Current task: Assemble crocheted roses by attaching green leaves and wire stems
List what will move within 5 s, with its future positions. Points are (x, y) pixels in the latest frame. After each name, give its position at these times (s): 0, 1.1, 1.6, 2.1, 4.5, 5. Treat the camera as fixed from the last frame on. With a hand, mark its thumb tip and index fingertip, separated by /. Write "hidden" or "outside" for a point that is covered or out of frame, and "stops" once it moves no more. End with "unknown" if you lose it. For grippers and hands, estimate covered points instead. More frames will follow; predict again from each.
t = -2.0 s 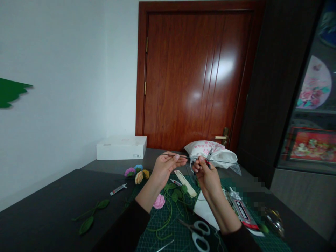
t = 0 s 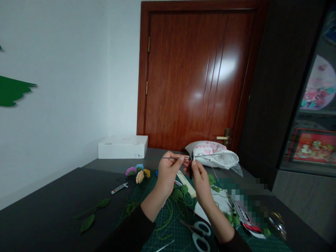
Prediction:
green wire stem: (180, 158) (178, 169) (178, 167) (179, 167) (185, 157) (186, 160)
black and red pliers: (193, 165) (189, 174) (190, 172) (190, 172) (193, 201) (193, 201)
left hand: (186, 157)/(181, 159) (186, 166)/(179, 168) (186, 166)/(181, 168) (187, 166)/(181, 168) (200, 162)/(192, 164) (197, 161)/(189, 163)
right hand: (193, 161)/(189, 169) (188, 170)/(186, 181) (188, 169)/(184, 176) (190, 168)/(187, 180) (231, 173)/(234, 172) unknown

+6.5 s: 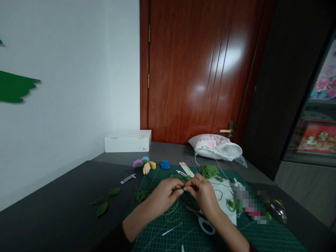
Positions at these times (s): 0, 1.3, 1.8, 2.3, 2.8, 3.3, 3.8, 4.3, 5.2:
green wire stem: (183, 187) (182, 185) (173, 182) (177, 183) (180, 186) (180, 186) (181, 187) (181, 192) (179, 197)
black and red pliers: hidden (196, 187) (195, 190) (197, 192) (192, 196) (193, 197) (193, 198) (193, 203) (190, 209)
left hand: (177, 189)/(180, 188) (182, 187)/(183, 187) (176, 181)/(179, 182) (180, 182)/(180, 185) (184, 188)/(184, 192) (184, 189)/(185, 191) (184, 189)/(184, 192) (186, 194)/(182, 198) (183, 200)/(178, 202)
right hand: (186, 187)/(185, 190) (201, 192)/(198, 187) (199, 188)/(192, 187) (198, 192)/(195, 188) (193, 195)/(189, 198) (193, 196)/(191, 201) (193, 197)/(189, 200) (192, 202)/(191, 212) (191, 201)/(183, 223)

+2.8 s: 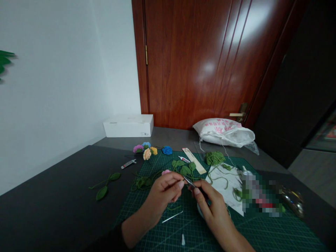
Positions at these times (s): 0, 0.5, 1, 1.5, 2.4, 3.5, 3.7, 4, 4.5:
green wire stem: (180, 179) (180, 179) (181, 180) (180, 187) (177, 195) (178, 194) (178, 194) (179, 194) (177, 212)
black and red pliers: (194, 187) (196, 187) (195, 187) (191, 194) (185, 208) (187, 204) (187, 203) (187, 203) (186, 222)
left hand: (185, 183)/(185, 186) (184, 184)/(185, 184) (185, 184)/(184, 186) (186, 191)/(181, 194) (182, 200)/(176, 200) (183, 198)/(180, 202) (182, 197)/(180, 201) (182, 198)/(181, 201) (182, 219)/(177, 220)
right hand: (195, 190)/(190, 192) (195, 190)/(192, 195) (195, 192)/(191, 195) (193, 199)/(192, 208) (192, 202)/(181, 225) (193, 203)/(181, 224) (192, 202)/(182, 223) (192, 202)/(183, 225) (191, 217)/(186, 246)

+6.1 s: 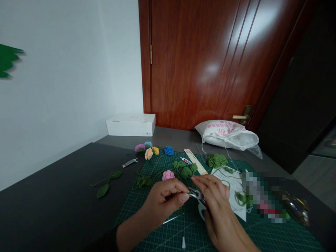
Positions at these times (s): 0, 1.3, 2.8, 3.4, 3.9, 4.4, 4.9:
green wire stem: (186, 193) (187, 191) (188, 199) (186, 193) (187, 193) (187, 196) (188, 200)
left hand: (190, 197)/(187, 201) (191, 194)/(187, 198) (191, 202)/(188, 208) (189, 194)/(187, 201) (190, 195)/(190, 203) (191, 198)/(188, 206) (193, 202)/(190, 210)
right hand: (209, 206)/(192, 181) (205, 196)/(195, 190) (202, 200)/(200, 202) (202, 199)/(198, 198) (197, 199)/(195, 199) (196, 203)/(193, 205) (199, 203)/(196, 207)

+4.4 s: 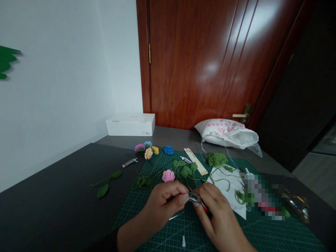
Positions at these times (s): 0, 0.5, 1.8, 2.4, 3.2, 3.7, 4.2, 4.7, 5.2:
green wire stem: (186, 195) (187, 199) (188, 183) (196, 182) (193, 175) (193, 177) (194, 179) (191, 183) (192, 193)
black and red pliers: (200, 200) (200, 203) (214, 183) (222, 195) stops
pink crocheted rose: (169, 176) (169, 176) hidden (167, 180) (177, 184) (180, 185) (179, 184) (178, 184) (174, 177)
left hand: (190, 197)/(187, 205) (192, 201)/(189, 209) (176, 178)/(174, 177) (165, 179)/(167, 168) (182, 193)/(182, 181) (180, 182)/(182, 180) (176, 186)/(182, 178) (177, 187)/(181, 179) (174, 181)/(175, 172)
right hand: (196, 202)/(193, 204) (198, 202)/(195, 206) (207, 183)/(207, 180) (188, 192)/(195, 198) (185, 177)/(187, 178) (186, 177)/(188, 179) (185, 180)/(187, 182) (184, 182)/(185, 186) (181, 185)/(181, 186)

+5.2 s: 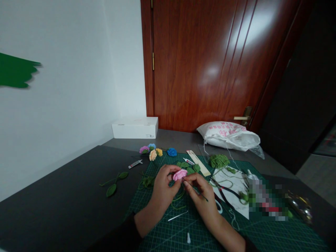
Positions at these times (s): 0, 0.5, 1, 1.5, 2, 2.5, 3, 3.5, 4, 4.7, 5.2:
green wire stem: (196, 190) (184, 180) (180, 181) (182, 180) (184, 180) (192, 179) (190, 179) (186, 180) (189, 180) stops
pink crocheted rose: (180, 175) (169, 165) (168, 164) (170, 165) (172, 166) (180, 174) (176, 170) (173, 172) (176, 171) (176, 176) (176, 176)
left hand: (179, 179)/(180, 171) (166, 170)/(169, 164) (165, 169)/(170, 163) (166, 169)/(170, 164) (172, 169)/(172, 163) (181, 172)/(182, 170) (179, 173)/(178, 167) (175, 168)/(175, 165) (178, 172)/(178, 168) (174, 175)/(179, 170) (176, 177)/(177, 171)
right hand: (185, 183)/(186, 183) (187, 183)/(186, 189) (184, 184)/(180, 192) (185, 183)/(181, 192) (190, 186)/(184, 189) (195, 182)/(194, 183) (192, 180)/(192, 188) (189, 180)/(186, 189) (192, 182)/(190, 189) (194, 187)/(197, 195) (194, 183)/(193, 193)

